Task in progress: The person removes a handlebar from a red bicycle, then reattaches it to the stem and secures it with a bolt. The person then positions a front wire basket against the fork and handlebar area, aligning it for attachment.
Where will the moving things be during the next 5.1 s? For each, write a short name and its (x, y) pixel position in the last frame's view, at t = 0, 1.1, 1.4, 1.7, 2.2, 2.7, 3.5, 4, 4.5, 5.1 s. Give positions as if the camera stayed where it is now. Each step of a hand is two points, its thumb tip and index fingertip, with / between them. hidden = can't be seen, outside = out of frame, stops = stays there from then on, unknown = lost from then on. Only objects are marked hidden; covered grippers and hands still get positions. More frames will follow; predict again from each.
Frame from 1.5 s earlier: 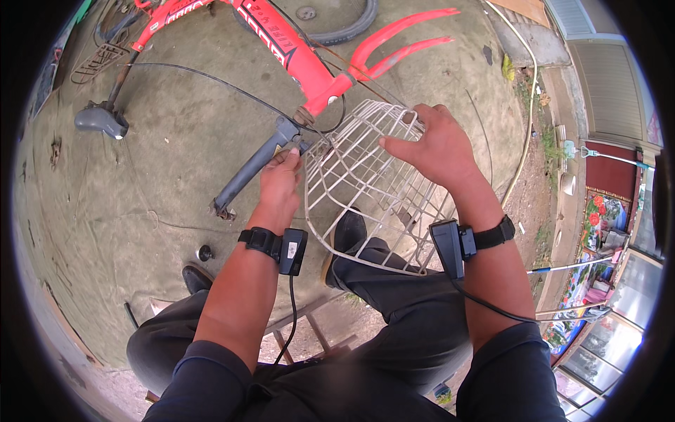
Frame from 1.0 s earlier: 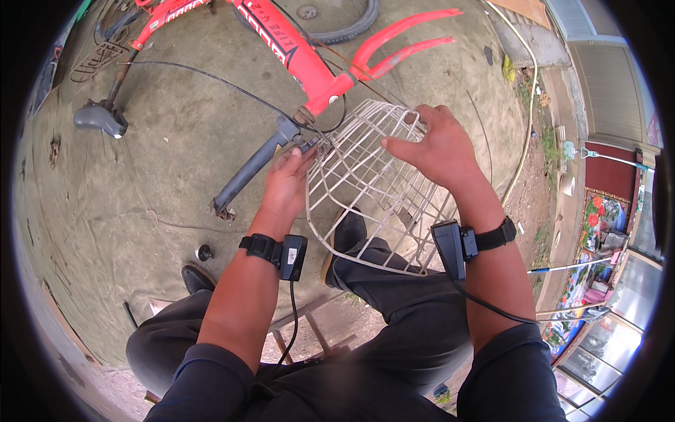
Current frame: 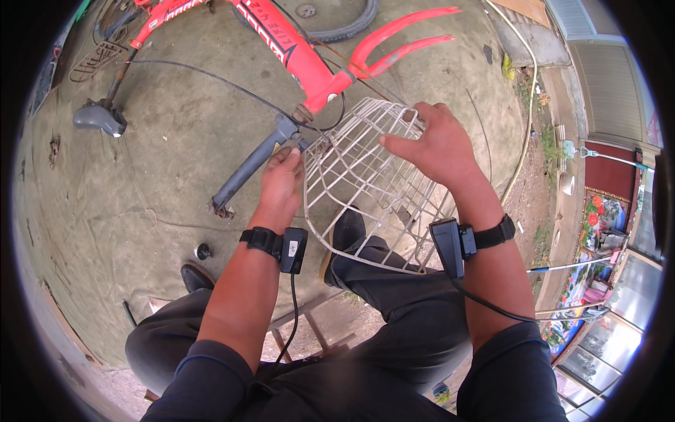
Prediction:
left hand: (295, 149)/(298, 146) (296, 154)/(302, 140) (294, 153)/(301, 143) (298, 151)/(301, 150) (297, 146)/(309, 144) (290, 136)/(302, 137) (298, 144)/(300, 144) (301, 145)/(301, 146) (302, 140)/(312, 140) (300, 149)/(303, 148)

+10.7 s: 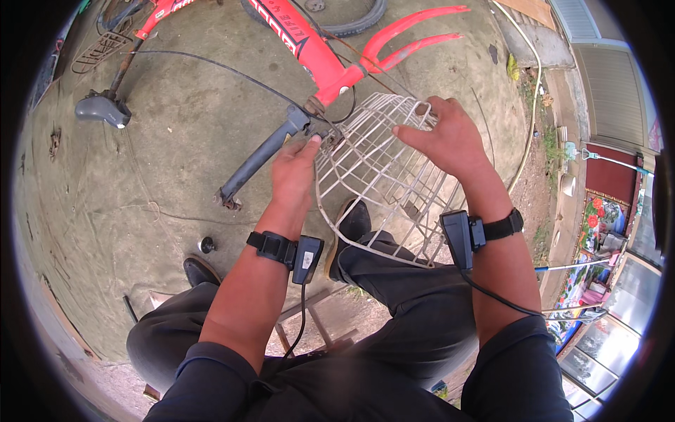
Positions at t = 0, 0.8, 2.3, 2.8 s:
left hand: (316, 136)/(314, 139) (305, 144)/(305, 143) (306, 139)/(316, 137) (310, 145)/(308, 139)

